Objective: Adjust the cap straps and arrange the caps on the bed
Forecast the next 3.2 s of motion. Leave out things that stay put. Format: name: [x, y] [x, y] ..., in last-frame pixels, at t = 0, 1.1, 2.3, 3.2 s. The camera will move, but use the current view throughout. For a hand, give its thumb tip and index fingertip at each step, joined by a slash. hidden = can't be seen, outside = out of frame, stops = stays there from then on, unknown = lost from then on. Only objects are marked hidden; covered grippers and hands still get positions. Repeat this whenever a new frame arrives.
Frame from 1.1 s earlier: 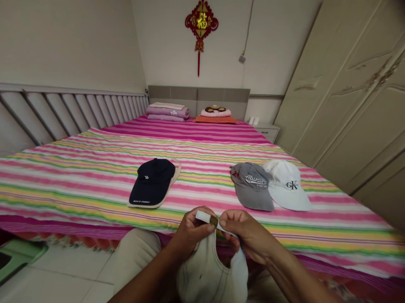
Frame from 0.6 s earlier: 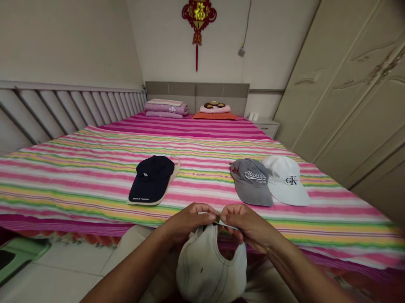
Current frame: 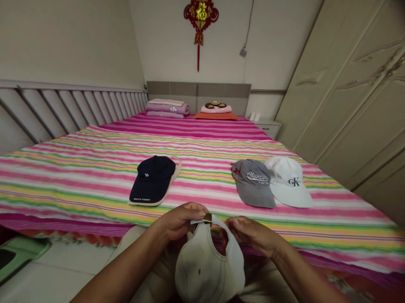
pale beige baseball cap with metal buckle: [209, 263] [214, 256] [219, 266] [221, 267]
left hand: [206, 215]/[209, 218] [205, 215]/[207, 219] [217, 235]/[216, 220] [214, 232]/[215, 231]
right hand: [232, 219]/[224, 234] [238, 216]/[236, 232] [220, 221]/[227, 230] [223, 224]/[230, 233]

